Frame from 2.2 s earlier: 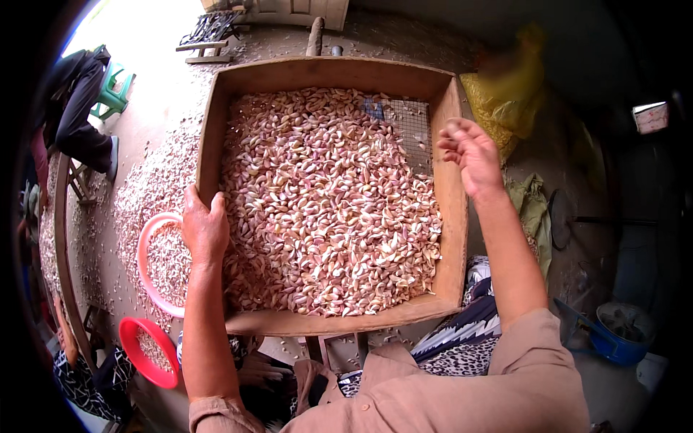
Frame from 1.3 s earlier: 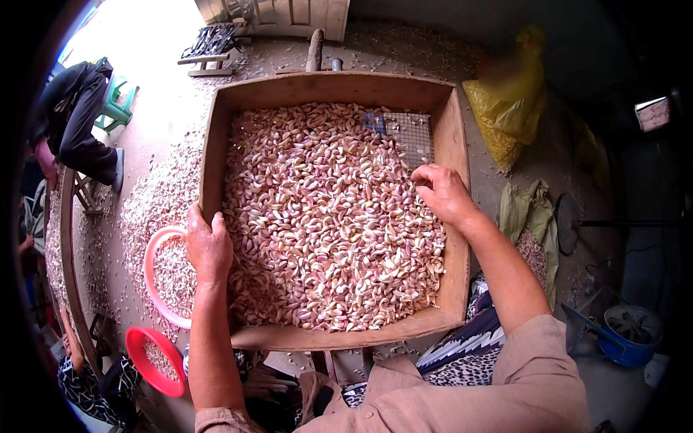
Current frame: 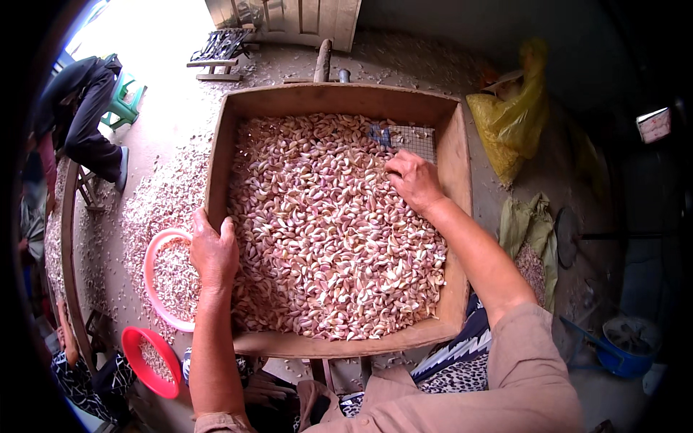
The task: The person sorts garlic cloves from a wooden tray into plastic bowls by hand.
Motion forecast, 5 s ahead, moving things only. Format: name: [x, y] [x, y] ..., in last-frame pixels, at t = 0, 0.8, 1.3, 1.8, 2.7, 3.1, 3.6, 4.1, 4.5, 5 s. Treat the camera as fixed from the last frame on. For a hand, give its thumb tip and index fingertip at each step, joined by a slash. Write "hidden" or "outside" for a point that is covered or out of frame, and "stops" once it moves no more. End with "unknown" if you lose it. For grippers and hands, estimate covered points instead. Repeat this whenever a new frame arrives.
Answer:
right hand: [393, 174]/[389, 171] [384, 172]/[390, 151] [322, 267]/[320, 220] [304, 305]/[288, 298] [403, 326]/[398, 323] [404, 328]/[397, 328] [398, 328]/[396, 327] [442, 245]/[436, 234] [436, 228]/[428, 219] [429, 226]/[419, 219]

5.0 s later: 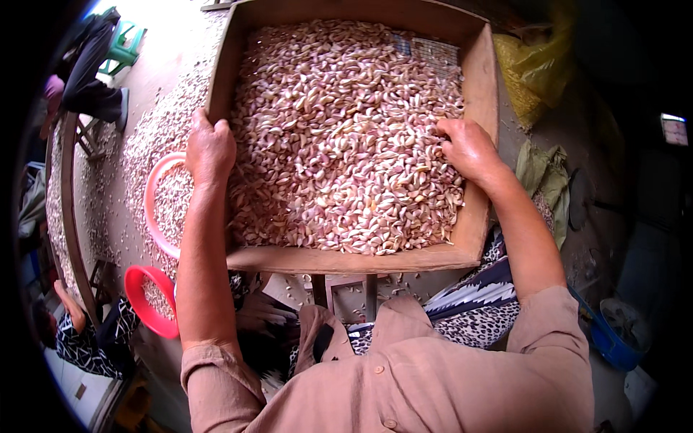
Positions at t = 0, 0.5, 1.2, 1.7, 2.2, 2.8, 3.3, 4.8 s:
left hand: [219, 121]/[208, 111] [211, 109]/[219, 105] [212, 109]/[219, 104] [207, 109]/[215, 104] [204, 111]/[211, 106] [205, 108]/[214, 104] [205, 110]/[213, 106] [199, 115]/[203, 110]
right hand: [451, 141]/[441, 134] [447, 136]/[443, 131] [437, 137]/[433, 132] [414, 155]/[416, 152] [393, 211]/[387, 206] [407, 250]/[401, 249] [409, 246]/[409, 242] [434, 161]/[431, 163]

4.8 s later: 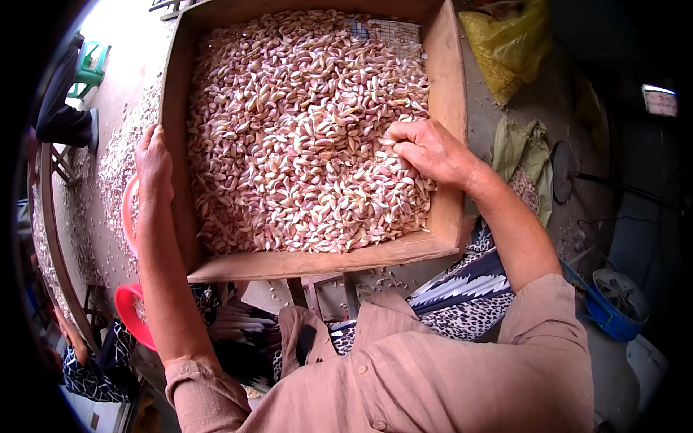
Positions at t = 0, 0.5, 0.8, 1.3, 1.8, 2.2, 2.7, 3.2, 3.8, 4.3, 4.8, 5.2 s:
pale garlic clove: [387, 142] [373, 151] [333, 182] hidden hidden hidden hidden hidden hidden hidden hidden hidden
left hand: [157, 128]/[162, 123] [180, 119]/[169, 99] [332, 194]/[334, 171] [312, 187]/[313, 180] [269, 165]/[268, 154] [252, 164]/[253, 157] [256, 159]/[256, 150] [226, 141]/[228, 132] [150, 152]/[154, 152] [162, 173]/[184, 169] [158, 176]/[168, 176] [153, 166]/[161, 155]
right hand: [400, 147]/[397, 149] [381, 156]/[386, 163] [345, 184]/[352, 184] [346, 174]/[357, 173] [385, 73]/[379, 65] [363, 118]/[359, 112] [408, 77]/[404, 77] [439, 73]/[437, 72] [465, 101]/[470, 101] [455, 160]/[432, 152] [440, 138]/[441, 129] [417, 105]/[412, 106]

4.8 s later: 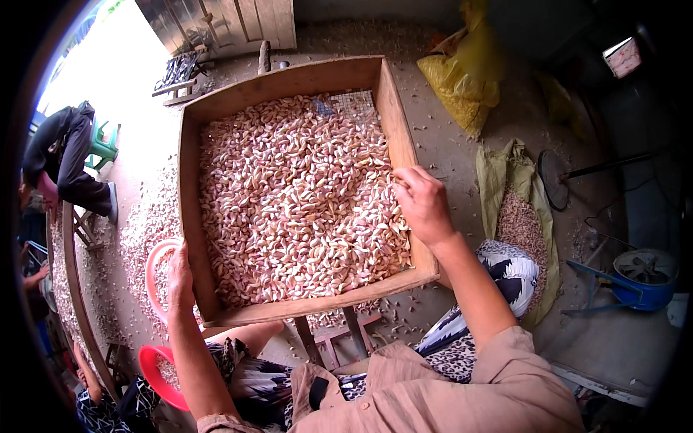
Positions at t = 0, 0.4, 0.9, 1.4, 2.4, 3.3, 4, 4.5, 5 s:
pale garlic clove: hidden hidden hidden [374, 175] [322, 240] [318, 233] [319, 234] [323, 242] hidden
left hand: [180, 243]/[188, 245] [177, 232]/[182, 225] [180, 226]/[182, 220] [176, 225]/[173, 217] [315, 241]/[323, 229] [316, 236]/[321, 227] [316, 236]/[319, 228] [327, 246]/[323, 243] [327, 248]/[323, 244]
right hand: [401, 183]/[399, 175] [384, 161]/[381, 163] [385, 169]/[376, 165] [378, 177]/[373, 170] [331, 238]/[326, 230] [327, 236]/[321, 229] [327, 235]/[323, 229] [332, 240]/[325, 237] [332, 240]/[324, 236]

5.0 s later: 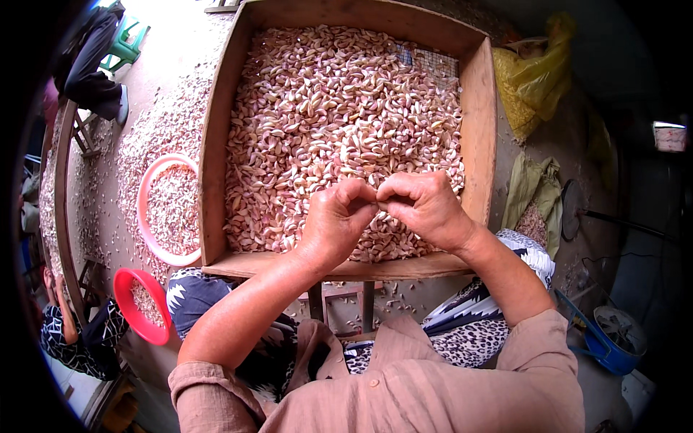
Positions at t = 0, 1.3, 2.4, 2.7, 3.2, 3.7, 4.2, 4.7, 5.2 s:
square wooden sieve tray of garlic cloves: [345, 137] [357, 139] [351, 152] [347, 127] [356, 108] [352, 95] [343, 154] [339, 152] [348, 169]
left hand: [375, 209]/[373, 202] [348, 224]/[341, 219] [328, 275]/[321, 280] [330, 258]/[321, 260] [327, 240]/[317, 242] [320, 230]/[311, 235] [276, 276]/[254, 250] [200, 201]/[217, 201] [196, 204]/[212, 195]
right hand: [391, 203]/[383, 195] [374, 272]/[384, 261] [386, 278]/[390, 275] [385, 264]/[387, 257] [380, 248]/[387, 247] [378, 236]/[381, 233] [435, 254]/[463, 230] [467, 224]/[452, 213] [470, 241]/[461, 221]

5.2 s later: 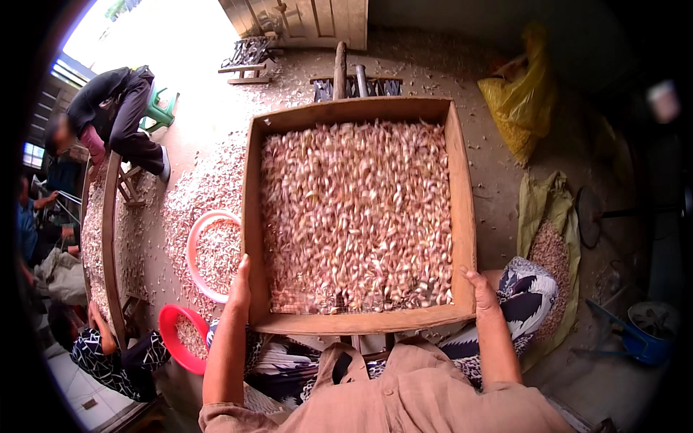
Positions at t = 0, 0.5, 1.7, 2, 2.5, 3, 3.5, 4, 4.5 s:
square wooden sieve tray of garlic cloves: [358, 214] [350, 210] [343, 194] [342, 195] [341, 198] [340, 200] [343, 197] [344, 194] [349, 196]
left hand: [241, 249]/[253, 243] [234, 244]/[248, 245] [244, 234]/[246, 240] [248, 230]/[248, 240] [247, 227]/[247, 234] [250, 222]/[250, 228] [253, 215]/[257, 222] [258, 213]/[258, 219] [264, 210]/[271, 220]
right hand: [470, 260]/[463, 245] [465, 251]/[456, 246] [466, 235]/[457, 231] [465, 235]/[461, 226] [466, 229]/[464, 218] [467, 225]/[469, 213] [471, 221]/[476, 213] [325, 263]/[322, 257] [326, 244]/[325, 246]

